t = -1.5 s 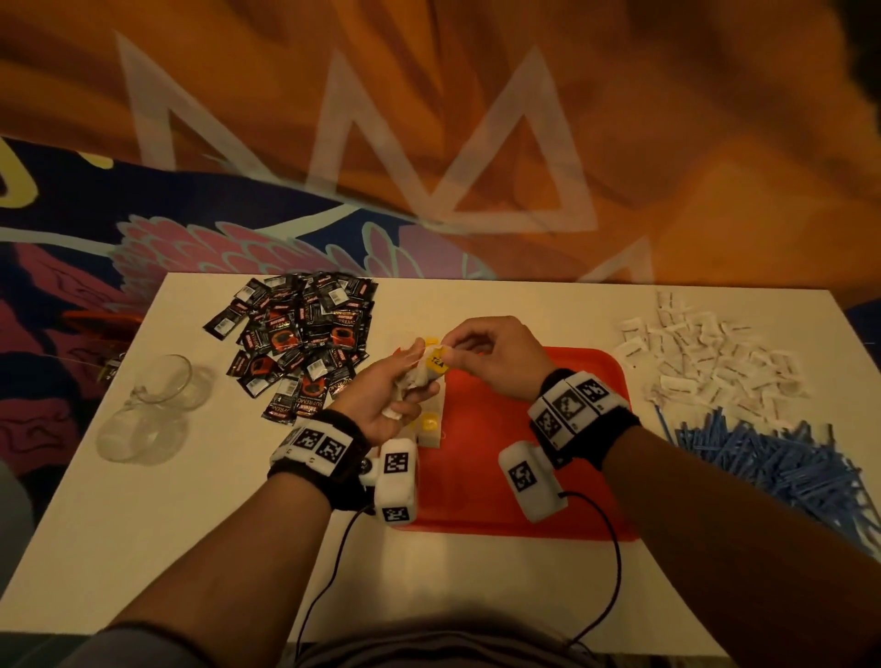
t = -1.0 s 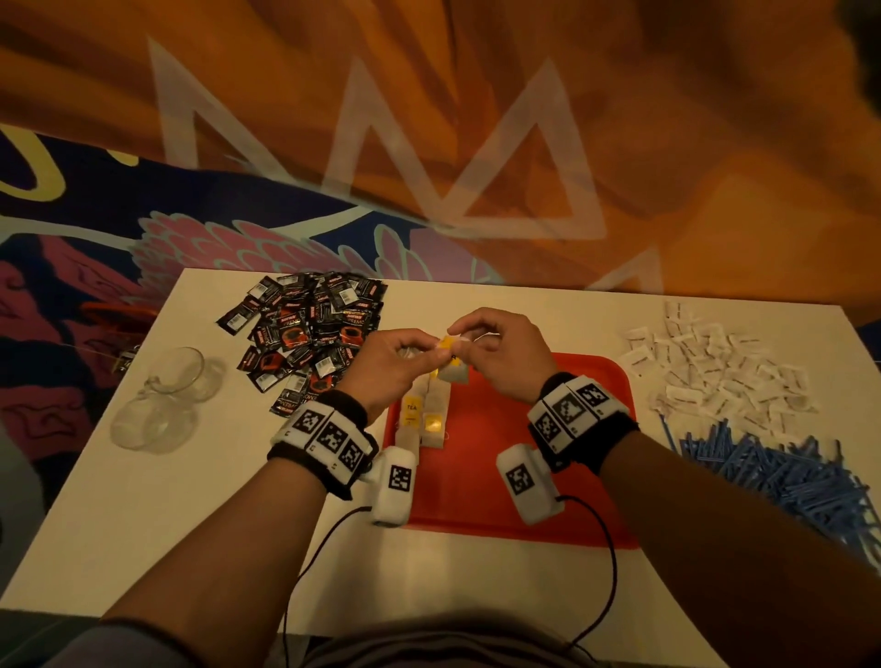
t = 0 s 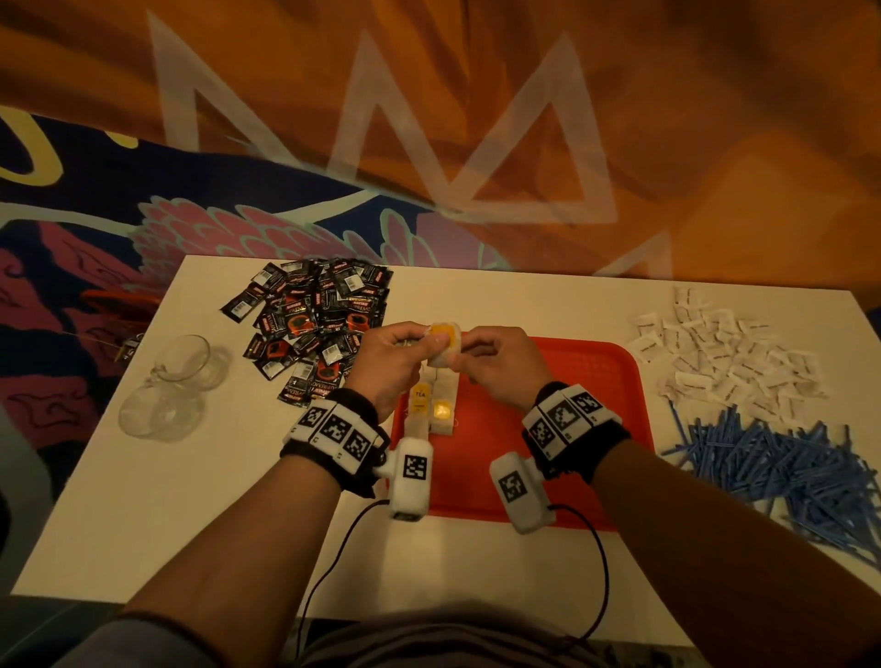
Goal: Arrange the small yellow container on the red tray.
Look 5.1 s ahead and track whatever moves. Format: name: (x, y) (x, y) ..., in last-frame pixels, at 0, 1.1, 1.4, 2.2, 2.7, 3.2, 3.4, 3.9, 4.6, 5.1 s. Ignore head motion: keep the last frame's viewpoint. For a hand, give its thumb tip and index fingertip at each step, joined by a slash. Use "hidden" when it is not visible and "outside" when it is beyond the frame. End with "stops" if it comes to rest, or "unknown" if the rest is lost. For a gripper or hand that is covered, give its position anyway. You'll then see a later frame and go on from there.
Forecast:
white tea bag with yellow tag: (445, 346) (441, 436) stops
white tea bag: hidden hidden hidden (415, 405) (440, 368) (445, 348) (444, 343) (444, 341) (417, 390) (413, 452)
left hand: (441, 337)/(441, 341) (411, 457)/(419, 438) (415, 455)/(423, 439) (389, 346)/(431, 379) (428, 327)/(449, 355) (432, 335)/(437, 338) (437, 338)/(441, 330) (439, 338)/(443, 335) (409, 369)/(410, 369) (360, 410)/(363, 417)
right hand: (445, 358)/(447, 353) (445, 440)/(456, 440) (454, 438)/(455, 440) (422, 399)/(419, 379) (462, 366)/(450, 351) (463, 359)/(461, 340) (451, 348)/(457, 334) (439, 349)/(440, 334) (417, 396)/(427, 399) (427, 460)/(422, 472)

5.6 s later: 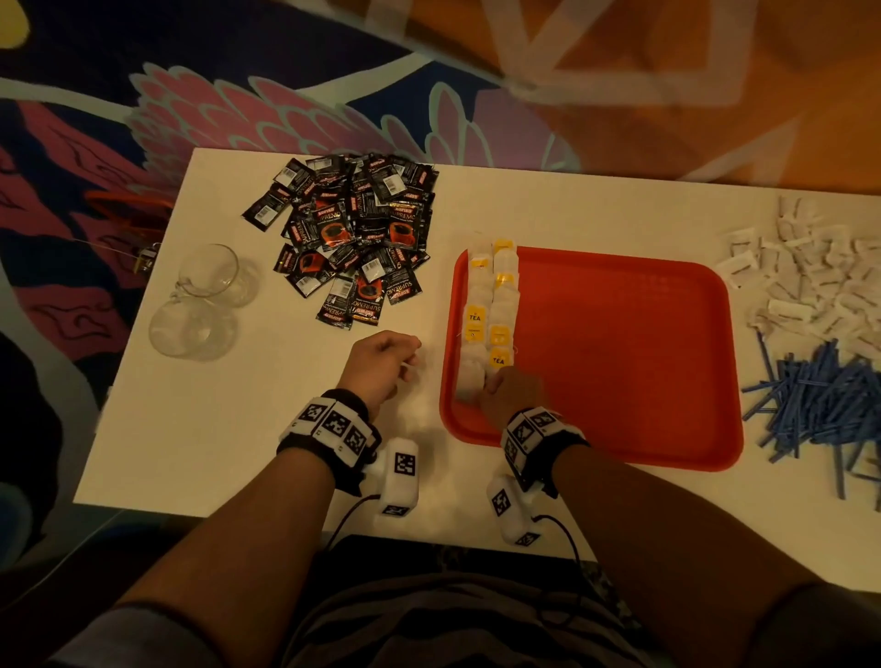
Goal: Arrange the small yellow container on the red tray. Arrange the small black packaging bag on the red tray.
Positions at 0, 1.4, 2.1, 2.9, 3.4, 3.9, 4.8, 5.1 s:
white tea bag: hidden (518, 306) (523, 303) (499, 360) (494, 390) stops
bunch of black sachets: (358, 278) (358, 278) (358, 278) (358, 278) (358, 278) (358, 278) (358, 278) (363, 259)
left hand: (412, 342)/(419, 346) (506, 290)/(521, 292) (520, 303)/(517, 297) (471, 342)/(473, 349) (466, 397)/(466, 386) (469, 397)/(468, 377) (418, 308)/(410, 272) (411, 286)/(404, 247)
right hand: (477, 388)/(488, 393) (536, 278)/(532, 277) (529, 277)/(540, 270) (502, 365)/(508, 364) (497, 398)/(507, 394) (507, 382)/(517, 379) (521, 349)/(534, 312) (516, 348)/(525, 321)

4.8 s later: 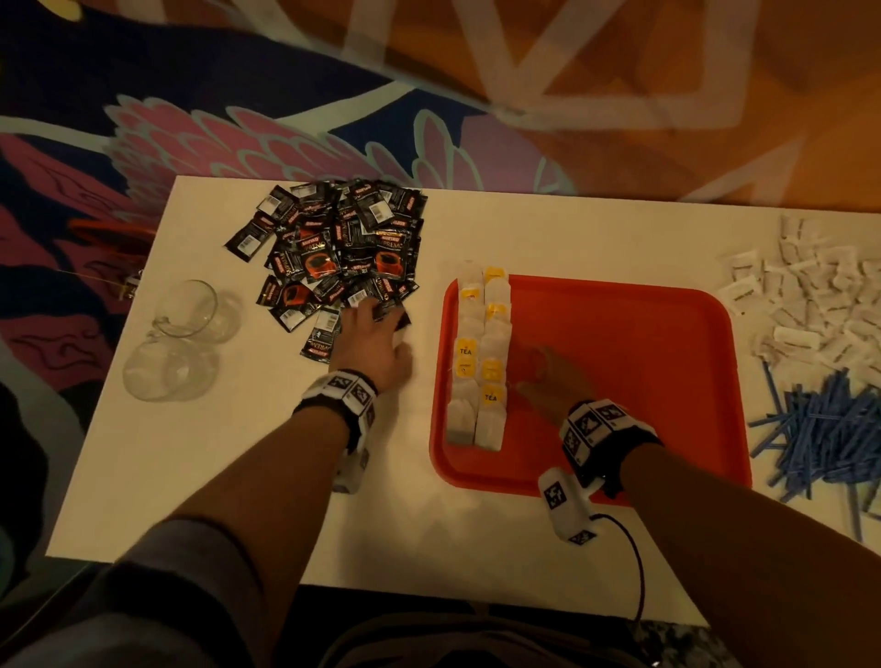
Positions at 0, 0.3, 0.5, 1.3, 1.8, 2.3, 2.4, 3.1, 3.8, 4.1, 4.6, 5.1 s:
bunch of black sachets: (347, 300) (350, 291) (343, 341) (337, 358) (341, 362) (341, 349) (342, 350) (337, 374) (328, 380) (334, 383) (347, 367) (343, 370)
left hand: (407, 343)/(398, 305) (400, 319)/(392, 278) (388, 371)/(388, 328) (346, 376)/(310, 343) (314, 365)/(296, 350) (298, 342)/(273, 298) (310, 348)/(290, 300) (314, 387)/(290, 350) (302, 408)/(280, 351) (309, 367)/(265, 365) (345, 366)/(310, 361) (314, 363)/(301, 361)
right hand: (515, 384)/(528, 344) (509, 386)/(518, 355) (467, 385)/(465, 362) (339, 386)/(335, 342) (352, 400)/(357, 356) (374, 365)/(369, 305) (362, 371)/(359, 315) (356, 380)/(340, 316) (345, 380)/(337, 332) (352, 384)/(345, 342) (348, 385)/(350, 362) (385, 357)/(384, 339)

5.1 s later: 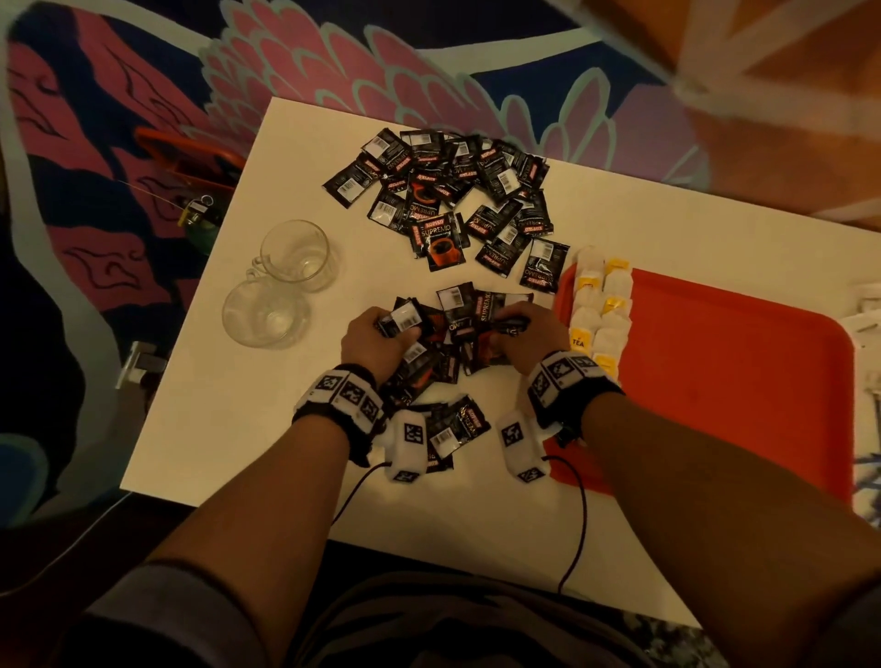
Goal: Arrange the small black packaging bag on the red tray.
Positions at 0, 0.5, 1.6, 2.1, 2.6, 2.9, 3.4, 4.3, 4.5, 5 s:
bunch of black sachets: (443, 342) (444, 347) (476, 344) (482, 348) (464, 327) (444, 337) (458, 333) (568, 344) (646, 369) (781, 387)
left hand: (416, 329)/(401, 326) (434, 325)/(419, 330) (468, 327)/(474, 330) (480, 334)/(495, 340) (461, 305)/(467, 301) (440, 318)/(445, 323) (455, 311)/(461, 316) (518, 279)/(589, 284) (667, 320)/(700, 317) (813, 354)/(843, 354)
right hand: (494, 335)/(495, 316) (461, 316)/(467, 318) (459, 323)/(476, 308) (475, 309)/(485, 294) (554, 250)/(544, 267) (537, 297)/(525, 311) (501, 309)/(509, 320) (580, 305)/(577, 277) (640, 337)/(641, 281) (754, 463)/(746, 324)

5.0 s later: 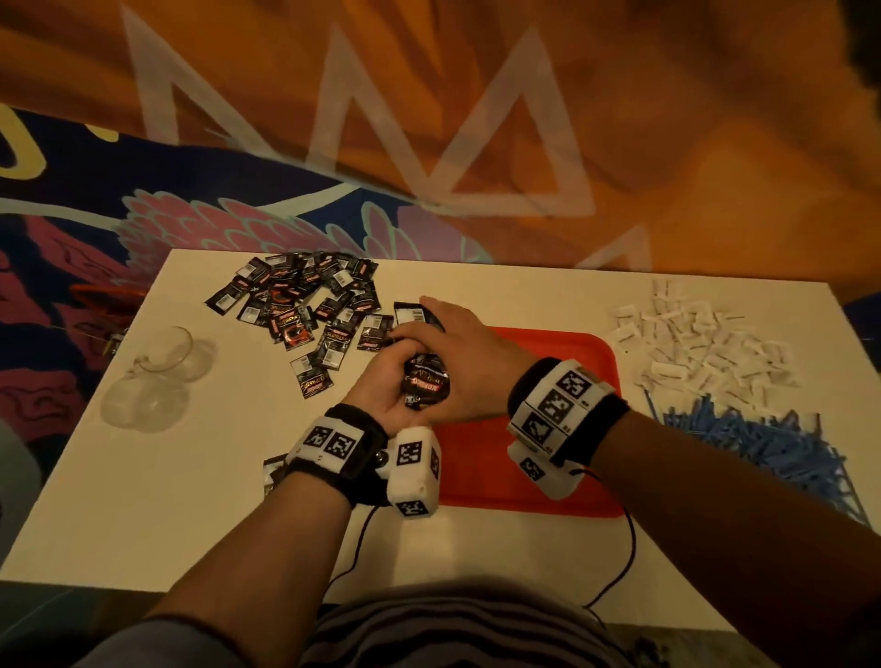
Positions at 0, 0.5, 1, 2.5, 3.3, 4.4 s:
bunch of black sachets: (423, 365) (435, 344) (439, 333) (453, 337) (448, 351) (454, 356)
left hand: (437, 341)/(454, 338) (451, 335)/(472, 328) (439, 315)/(476, 308) (429, 286)/(473, 297) (434, 306)/(471, 308) (465, 311)/(490, 328)
right hand: (412, 417)/(394, 331) (429, 406)/(407, 293) (415, 368)/(427, 282) (440, 381)/(431, 278) (450, 392)/(414, 290) (437, 405)/(424, 299)

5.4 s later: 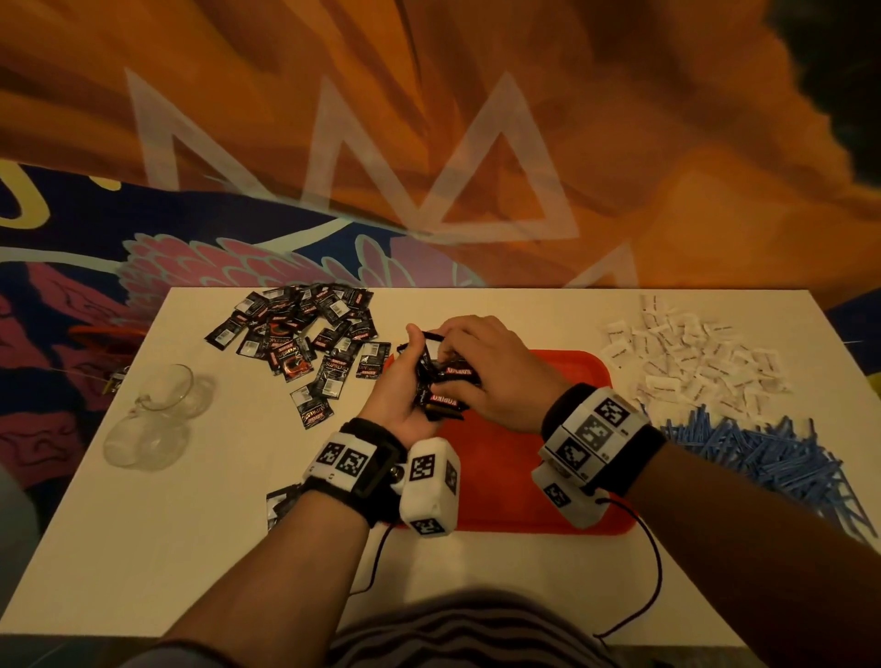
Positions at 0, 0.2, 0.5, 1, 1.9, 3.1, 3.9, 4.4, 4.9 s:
bunch of black sachets: (443, 380) (435, 374) (429, 378) (436, 378) (442, 387) (466, 366) (479, 379) (480, 370) (425, 389)
black sachet with red cup print: hidden hidden hidden hidden hidden hidden (518, 363) (516, 369) (492, 362)
left hand: (417, 320)/(472, 341) (403, 321)/(461, 344) (401, 323)/(433, 339) (420, 335)/(464, 343) (438, 318)/(473, 343) (477, 363)/(492, 351) (492, 340)/(505, 349) (504, 346)/(496, 331) (434, 356)/(435, 364)
right hand: (435, 387)/(443, 366) (426, 391)/(428, 359) (428, 396)/(429, 371) (432, 420)/(445, 359) (435, 441)/(447, 359) (467, 367)/(491, 329) (531, 368)/(525, 353) (523, 378)/(526, 370) (499, 371)/(503, 369)

